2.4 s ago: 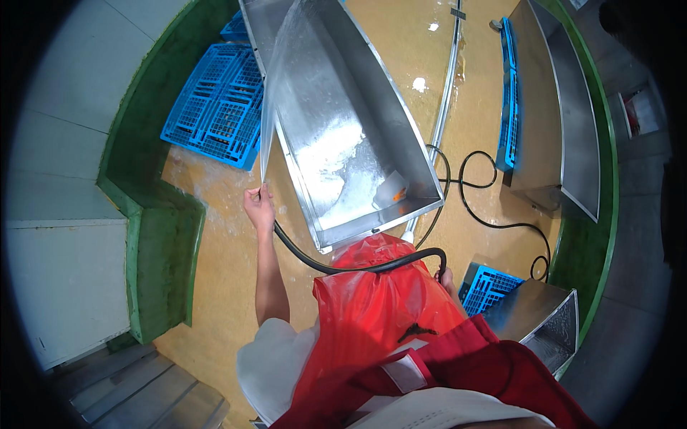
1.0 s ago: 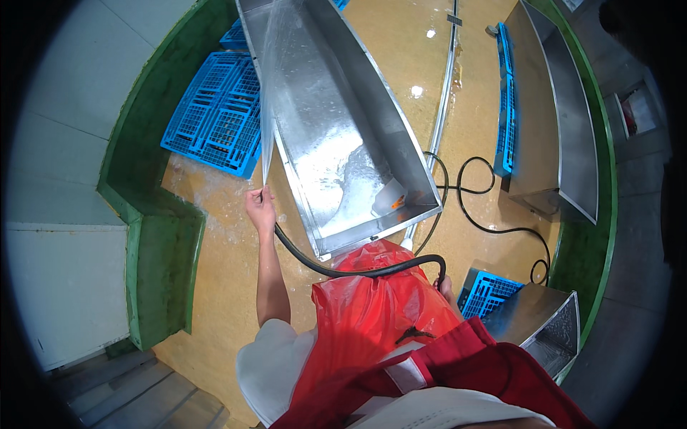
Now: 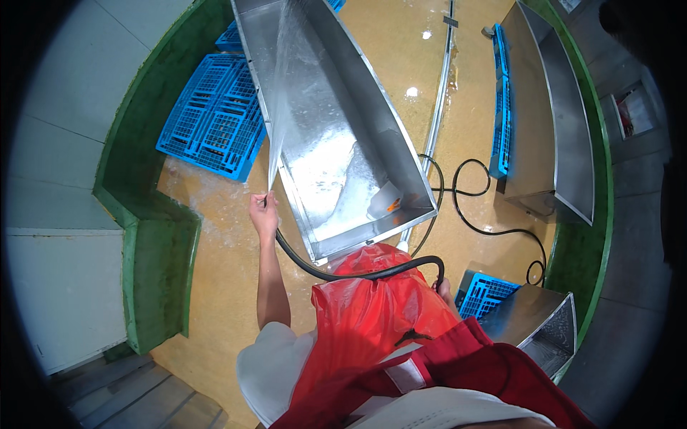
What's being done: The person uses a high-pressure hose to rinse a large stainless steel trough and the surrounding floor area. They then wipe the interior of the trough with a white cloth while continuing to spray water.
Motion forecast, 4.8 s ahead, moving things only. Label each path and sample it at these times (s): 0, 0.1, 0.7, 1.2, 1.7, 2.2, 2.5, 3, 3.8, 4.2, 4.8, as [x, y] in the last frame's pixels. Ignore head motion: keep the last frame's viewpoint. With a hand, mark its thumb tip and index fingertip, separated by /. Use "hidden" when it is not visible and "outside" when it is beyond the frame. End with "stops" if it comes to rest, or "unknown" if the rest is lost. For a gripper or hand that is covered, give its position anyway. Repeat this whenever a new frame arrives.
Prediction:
black rubber hose: [376, 276] [376, 276] [376, 278] [377, 283] [386, 273] [431, 244] [458, 231] [469, 231] [478, 199] stops
left hand: [271, 193]/[267, 198] [276, 196]/[272, 201] [286, 202]/[281, 207] [308, 218]/[302, 218] [274, 198]/[271, 203] [316, 202]/[316, 210] [336, 211]/[336, 219] [353, 211]/[352, 217] [397, 186]/[396, 193] [401, 187]/[401, 194] [400, 204]/[401, 212]
right hand: [440, 276]/[435, 282] [440, 277]/[435, 283] [439, 277]/[434, 282] [436, 279]/[430, 285] [448, 269]/[444, 275] [483, 221]/[482, 230] [503, 172]/[503, 183] [497, 152]/[497, 164] [486, 164]/[484, 169] [488, 164]/[488, 170] [494, 166]/[494, 171]

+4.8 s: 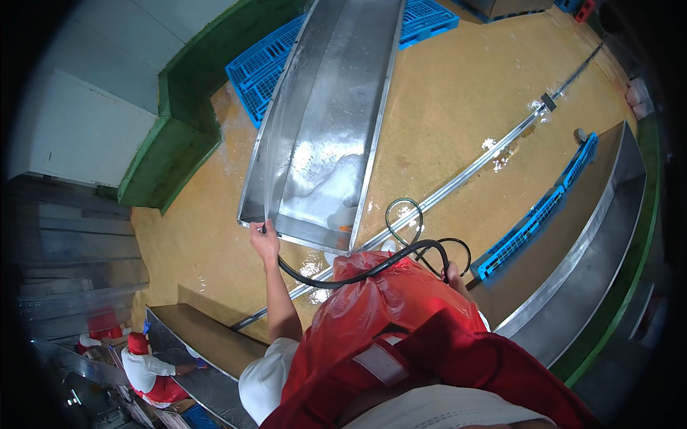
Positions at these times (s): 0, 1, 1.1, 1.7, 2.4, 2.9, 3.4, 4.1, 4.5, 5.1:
black rubber hose: [376, 269] [379, 274] [379, 275] [378, 271] [378, 270] [377, 272] [365, 269] [368, 270] [370, 270] [360, 265]
left hand: [268, 219]/[265, 226] [275, 198]/[273, 205] [275, 199]/[273, 206] [278, 201]/[275, 208] [276, 191]/[274, 198] [277, 181]/[274, 189] [265, 244]/[265, 250] [271, 228]/[269, 235] [280, 190]/[277, 196] [261, 267]/[260, 274]

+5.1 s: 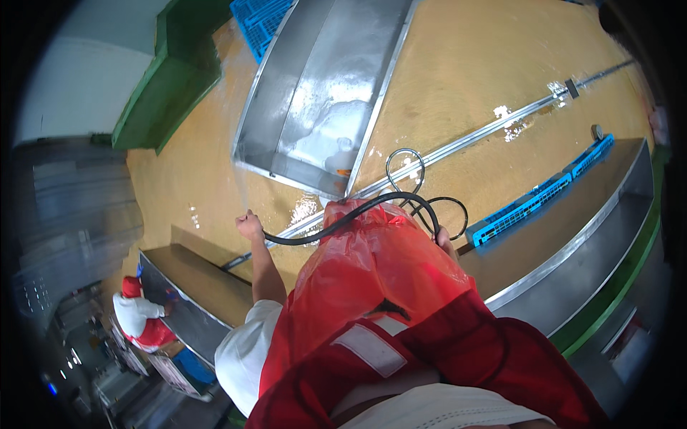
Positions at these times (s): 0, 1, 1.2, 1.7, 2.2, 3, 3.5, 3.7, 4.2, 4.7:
black rubber hose: [353, 214] [364, 224] [365, 221] [366, 211] [358, 213] [328, 212] [340, 218] [335, 211] [334, 221] [324, 215]
left hand: [250, 209]/[249, 216] [276, 130]/[272, 136] [281, 118]/[276, 125] [286, 99]/[281, 105] [261, 156]/[258, 162] [232, 147]/[233, 144] [295, 152]/[290, 152] [269, 151]/[268, 153] [275, 166]/[269, 168] [242, 116]/[234, 114]
right hand: [440, 223]/[434, 233] [444, 237]/[436, 243] [445, 238]/[437, 245] [446, 234]/[438, 241] [442, 230]/[436, 238] [421, 231]/[414, 234] [417, 248]/[410, 251] [418, 242]/[410, 245] [422, 232]/[416, 236] [419, 231]/[411, 233]

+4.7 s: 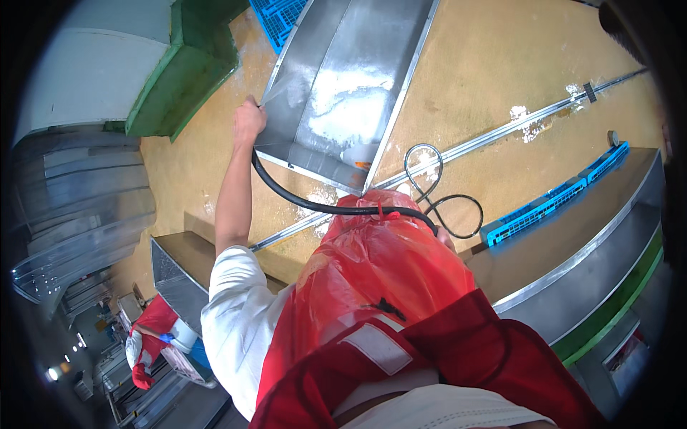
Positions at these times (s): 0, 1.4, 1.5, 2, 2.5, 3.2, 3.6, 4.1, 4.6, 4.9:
black rubber hose: [343, 210] [304, 195] [297, 192] [298, 176] [298, 170] [303, 171] [291, 180] [282, 191] [284, 197] [298, 203]
left hand: [262, 107]/[254, 105] [241, 75]/[236, 78] [235, 75]/[230, 78] [244, 53]/[237, 57] [238, 47]/[231, 50] [254, 41]/[246, 43] [268, 78]/[266, 74] [270, 135]/[272, 129] [325, 99]/[324, 86] [376, 85]/[372, 73]
right hand: [436, 229]/[428, 231] [399, 245]/[394, 248] [390, 243]/[387, 247] [387, 237]/[384, 240] [391, 227]/[385, 232] [387, 230]/[381, 236] [376, 231]/[370, 237] [354, 229]/[356, 227] [330, 212]/[335, 233] [329, 210]/[343, 221]

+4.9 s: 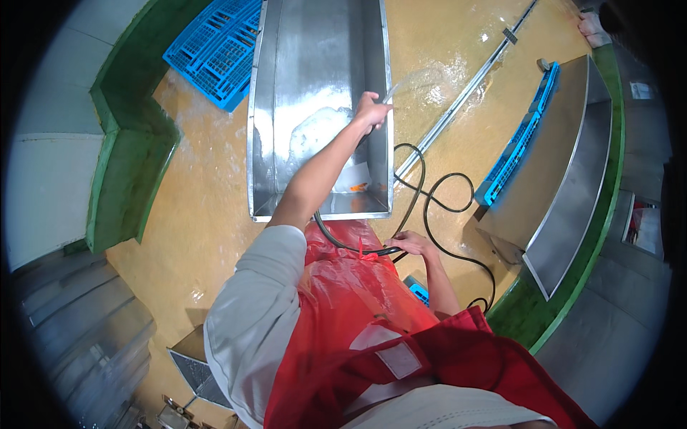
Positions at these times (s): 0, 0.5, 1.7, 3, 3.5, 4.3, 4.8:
black rubber hose: [357, 250] [387, 188] [464, 249] [411, 194] [400, 170] hidden hidden
white plastic jug scoop with orange label: [351, 179] [351, 179] [351, 179] [351, 179] [347, 171] [340, 162] [297, 164]
left hand: [391, 108]/[376, 97] [414, 44]/[400, 37] [277, 228]/[270, 234] [355, 193]/[354, 177] [332, 166]/[329, 155] [351, 177]/[342, 168] [296, 170]/[297, 168]
right hand: [388, 242]/[397, 245] [404, 237]/[406, 248] [538, 191]/[536, 199] [406, 156]/[409, 151] stops

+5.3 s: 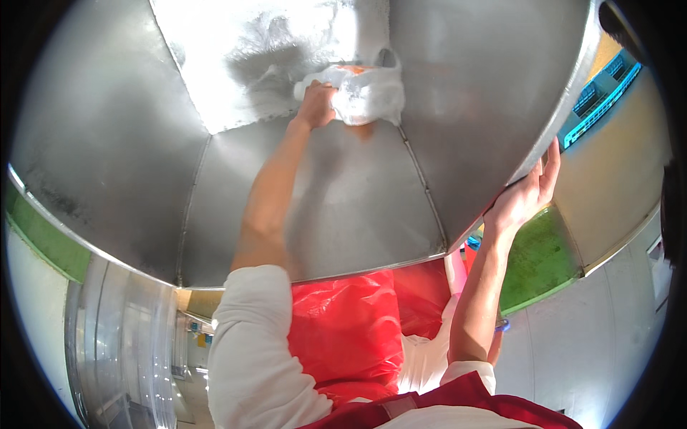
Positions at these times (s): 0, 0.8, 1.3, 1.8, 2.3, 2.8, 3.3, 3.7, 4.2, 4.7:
black rubber hose: hidden [543, 220] [544, 197] [532, 258] [470, 238] [535, 211] [494, 223] [539, 265] [516, 252] hidden
white plastic jug scoop with orange label: [360, 94] [443, 286] [431, 303] [204, 89] [254, 91] [353, 108] [400, 271] [422, 311] [203, 107] [277, 98]
left hand: [331, 106]/[339, 96] [428, 339]/[424, 329] [420, 348]/[400, 336] [193, 122]/[186, 104] [247, 99]/[242, 97] [315, 119]/[326, 108] [375, 333]/[384, 323] [431, 354]/[435, 349] [179, 139]/[184, 126] [278, 112]/[279, 109]

